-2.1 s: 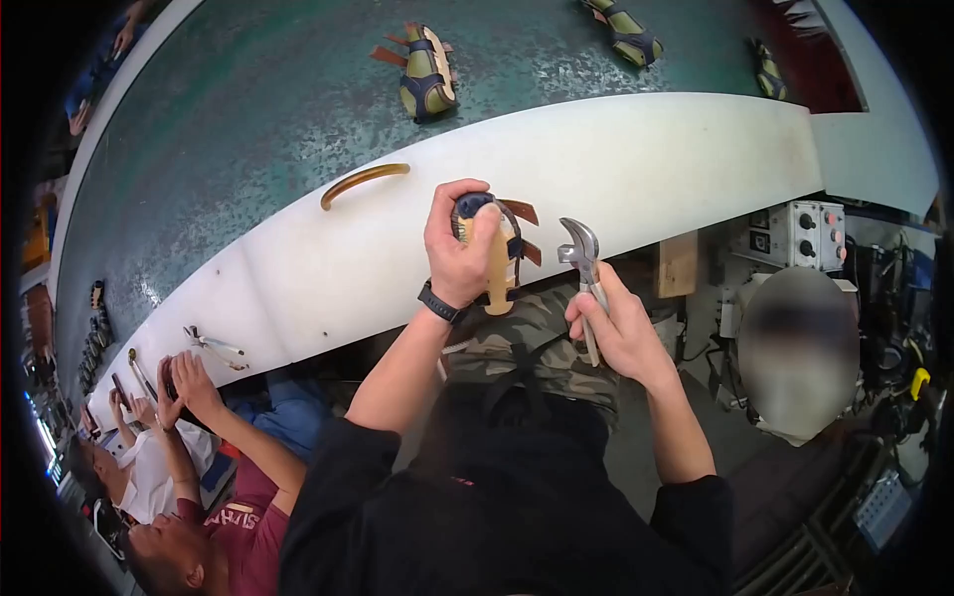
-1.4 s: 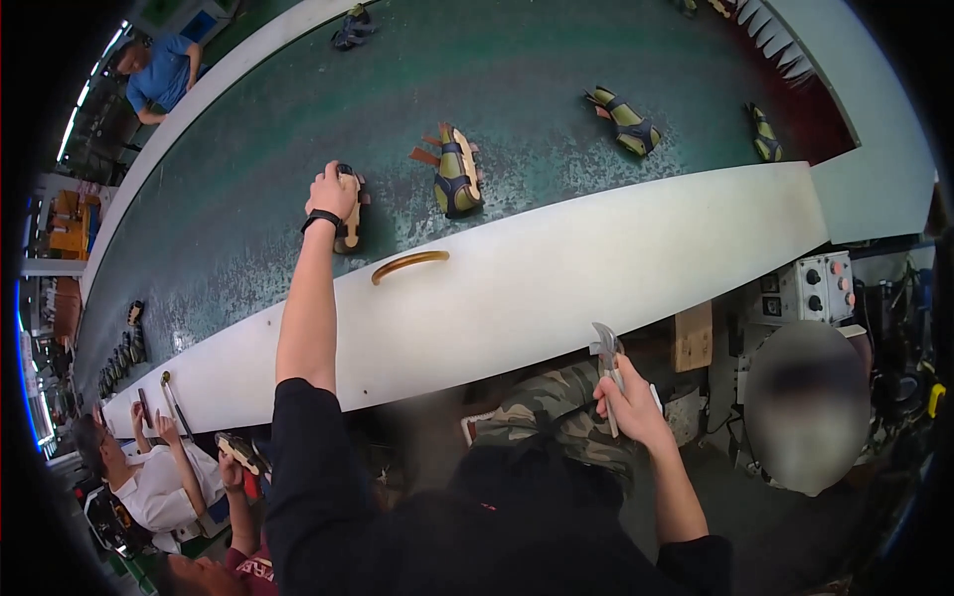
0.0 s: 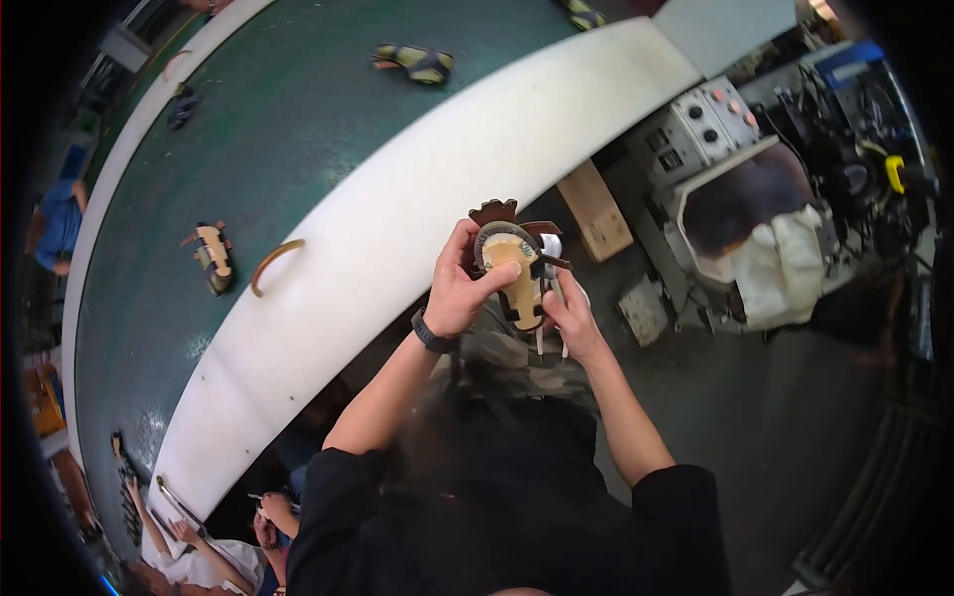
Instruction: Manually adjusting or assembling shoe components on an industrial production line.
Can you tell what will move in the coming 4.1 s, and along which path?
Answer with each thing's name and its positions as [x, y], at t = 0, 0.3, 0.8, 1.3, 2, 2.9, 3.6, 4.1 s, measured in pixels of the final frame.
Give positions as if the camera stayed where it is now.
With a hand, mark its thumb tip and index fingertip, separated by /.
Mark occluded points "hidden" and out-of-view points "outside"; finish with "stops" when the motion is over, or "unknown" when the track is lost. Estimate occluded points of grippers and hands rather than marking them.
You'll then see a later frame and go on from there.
metal lasting pliers: [553, 276] [591, 341] [594, 329] [600, 330] [594, 334] [632, 305] [619, 284] [618, 289]
navy sandal on green last: [511, 271] [574, 314] [588, 286] [593, 281] stops
left hand: [516, 268]/[496, 237] [566, 277]/[570, 261] [588, 236]/[594, 236] [590, 231]/[594, 230] [587, 228]/[598, 242] [585, 241]/[594, 245] [584, 246]/[592, 247] [584, 249]/[594, 246]
right hand: [543, 293]/[538, 271] [575, 341]/[577, 321] [591, 306]/[581, 305] [596, 300]/[589, 302] [586, 311]/[582, 312] [618, 309]/[619, 302] [613, 291]/[603, 291] [616, 298]/[611, 294]

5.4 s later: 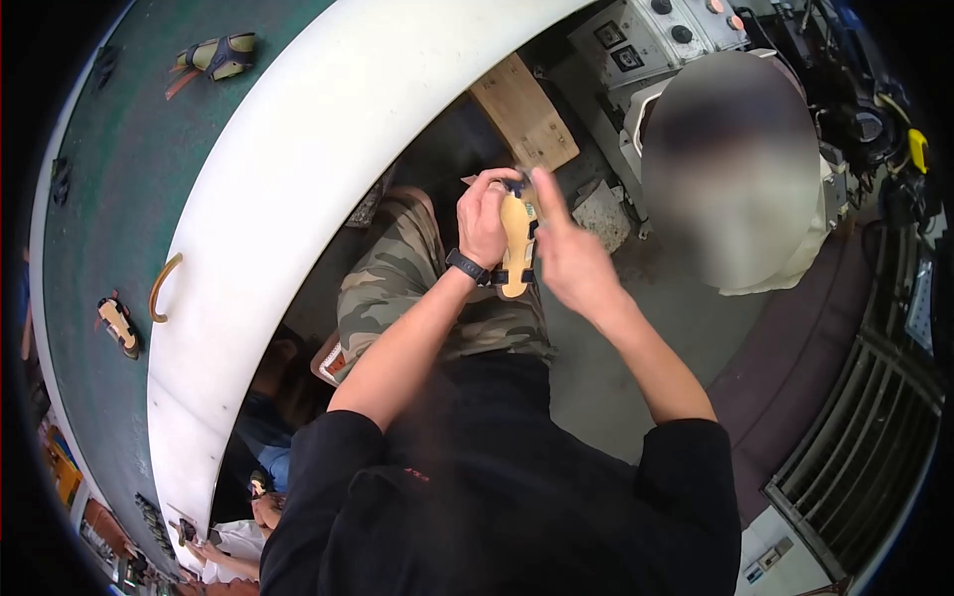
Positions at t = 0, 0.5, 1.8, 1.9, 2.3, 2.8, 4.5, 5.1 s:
metal lasting pliers: [543, 226] [542, 234] [543, 230] [541, 240] [545, 235] [540, 232] [585, 251] [543, 284]
navy sandal on green last: [516, 238] [515, 245] [517, 246] [516, 247] [516, 245] [518, 245] [423, 219] [150, 248]
left hand: [495, 187]/[514, 178] [497, 198]/[516, 175] [500, 179]/[527, 190] [501, 180]/[523, 188] [497, 180]/[521, 189] [504, 181]/[518, 185] [414, 213]/[361, 152] [130, 239]/[103, 234]
right hand: [544, 233]/[546, 171] [547, 252]/[542, 189] [556, 262]/[548, 200] [552, 271]/[548, 206] [546, 267]/[551, 207] [555, 269]/[544, 207] [573, 261]/[604, 209] [537, 295]/[563, 247]

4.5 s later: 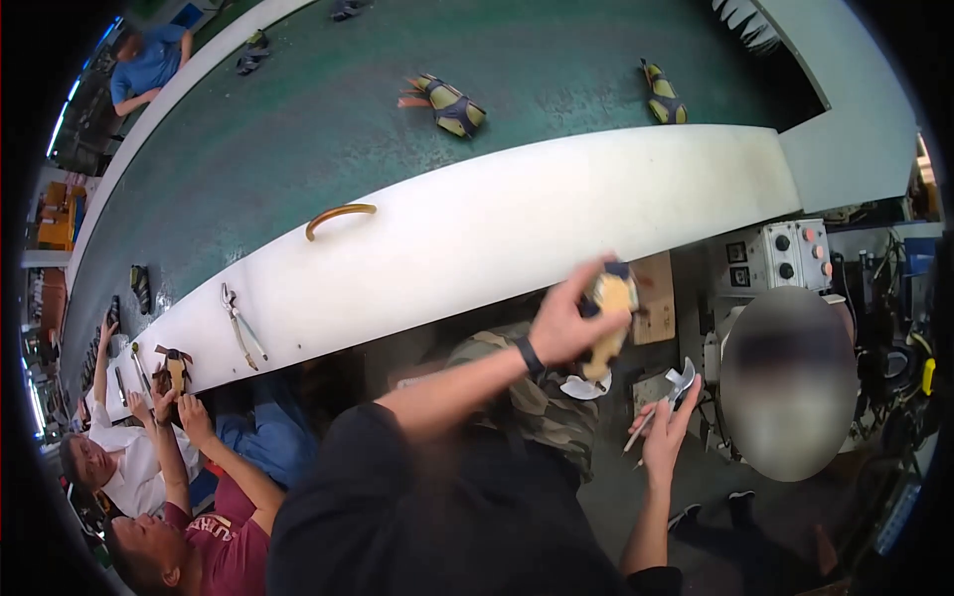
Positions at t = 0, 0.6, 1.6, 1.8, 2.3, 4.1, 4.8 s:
metal lasting pliers: [672, 399] [625, 413] [610, 402] [619, 414] [638, 379] [577, 394] [657, 389]
navy sandal on green last: [608, 316] [350, 155] [317, 176] stops
navy sandal on green last: [450, 106] [450, 106] [390, 125] [417, 111] [574, 282] [550, 351] [525, 362]
left hand: [618, 308]/[603, 248] [340, 133]/[324, 104] [414, 129]/[382, 118] [414, 124]/[402, 110] [550, 368]/[571, 268] [514, 340]/[562, 319] [529, 364]/[551, 316]
right hand: [663, 402]/[697, 377] [618, 418]/[652, 394] [602, 414]/[637, 386] [605, 422]/[646, 397] [585, 401]/[630, 368] [512, 419]/[566, 392] [633, 390]/[648, 381]

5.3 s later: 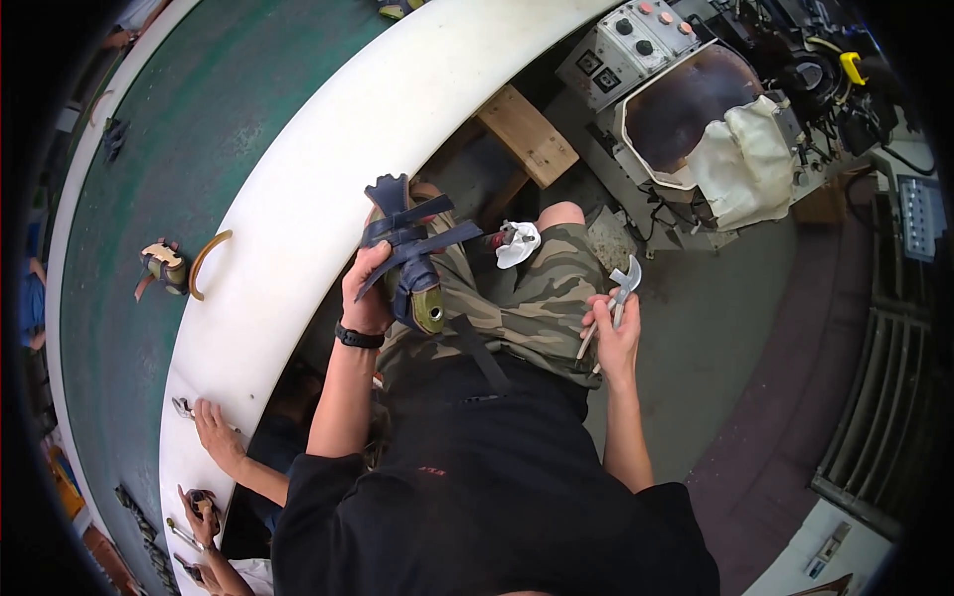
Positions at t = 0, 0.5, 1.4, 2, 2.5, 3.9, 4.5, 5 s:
metal lasting pliers: [619, 298] [554, 213] [480, 169] [559, 236] [564, 246] [552, 280] [592, 210] [579, 196]
navy sandal on green last: [407, 261] [453, 277] [439, 272] [513, 222] [534, 213] [546, 221] [544, 215] [543, 213]
left hand: [382, 242]/[408, 210] [432, 258]/[445, 216] [419, 253]/[412, 208] [506, 193]/[475, 170] [513, 154]/[532, 165] [538, 164]/[552, 170] [531, 160]/[543, 168] [532, 166]/[541, 168]
right hand: [599, 299]/[607, 291] [526, 233]/[538, 214] [462, 202]/[474, 178] [517, 267]/[548, 228] [556, 237]/[547, 225] [552, 252]/[544, 256] [587, 213]/[576, 208] [574, 202]/[561, 204]

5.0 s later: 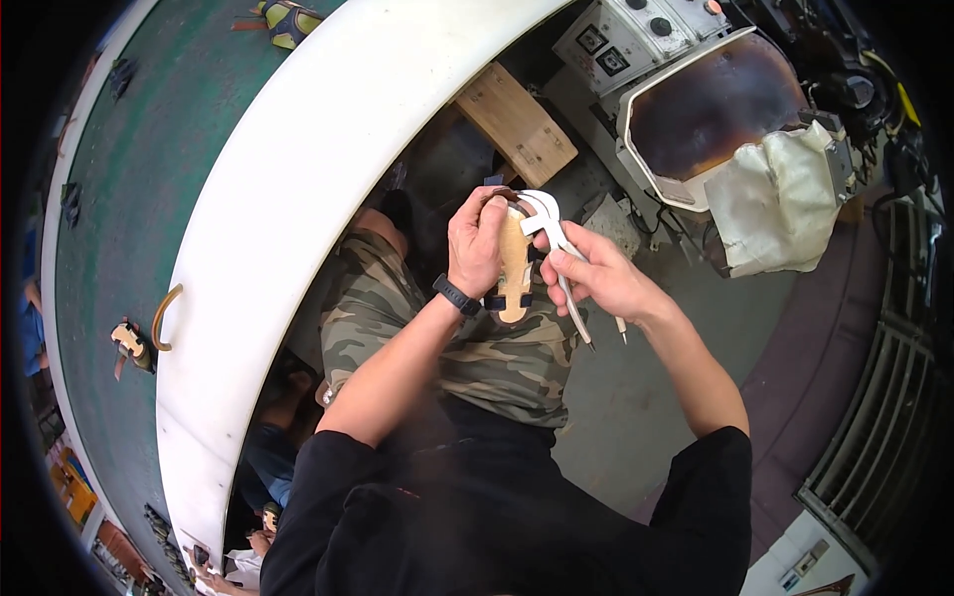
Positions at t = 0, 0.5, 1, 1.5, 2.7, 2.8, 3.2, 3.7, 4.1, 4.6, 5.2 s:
metal lasting pliers: [558, 243] [553, 251] [550, 242] [565, 247] [537, 246] [538, 246] [539, 240] [543, 241] [532, 240] [540, 251] [527, 243]
right hand: [549, 255]/[535, 250] [545, 266]/[539, 257] [569, 268]/[579, 257] [569, 267]/[555, 218] [539, 262]/[541, 191] [539, 261]/[536, 191] [542, 259]/[530, 194] [552, 263]/[538, 194] [555, 270]/[531, 203] [543, 270]/[536, 204] [554, 277]/[525, 211]

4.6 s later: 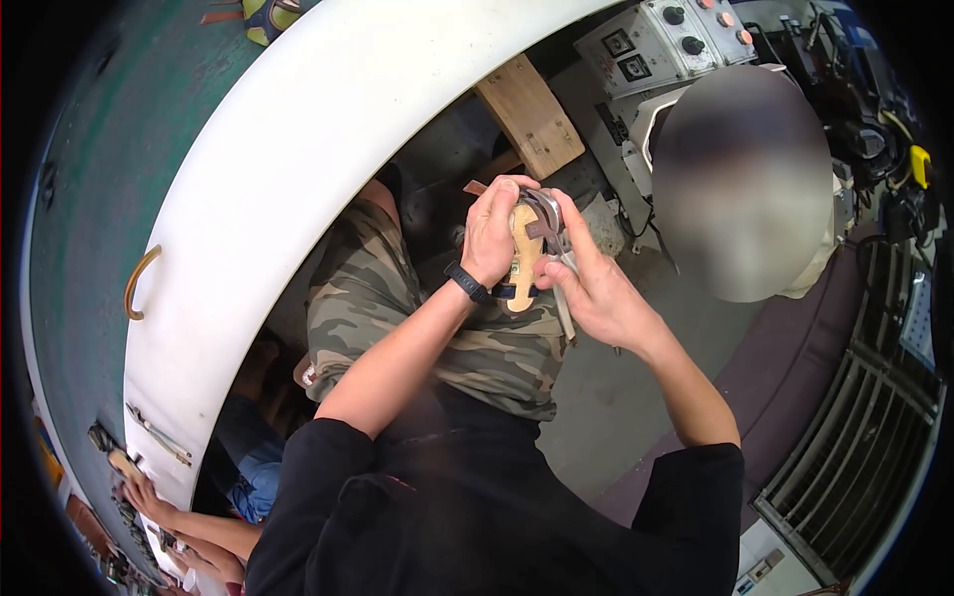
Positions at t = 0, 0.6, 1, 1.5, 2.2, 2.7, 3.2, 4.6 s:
metal lasting pliers: [556, 244] [542, 235] [554, 246] [544, 233] [548, 199] [539, 190] [565, 207] [568, 203]
navy sandal on green last: [523, 249] [521, 252] [520, 249] [522, 251] [520, 248] [516, 243] [364, 172] [116, 222]
navy sandal on green last: [274, 16] [274, 16] [274, 16] [274, 16] [274, 16] [274, 16] [274, 16] [192, 75]
left hand: [507, 181]/[534, 189] [510, 183]/[531, 191] [504, 181]/[524, 186] [509, 183]/[528, 187] [497, 179]/[524, 186] [483, 183]/[508, 176] [390, 161]/[308, 93] [208, 69]/[157, 85]
right hand: [557, 264]/[558, 197] [564, 271]/[545, 202] [553, 266]/[555, 198] [569, 265]/[550, 196] [571, 216]/[578, 142] [548, 216]/[543, 147] [562, 207]/[586, 177] [564, 199]/[581, 174]

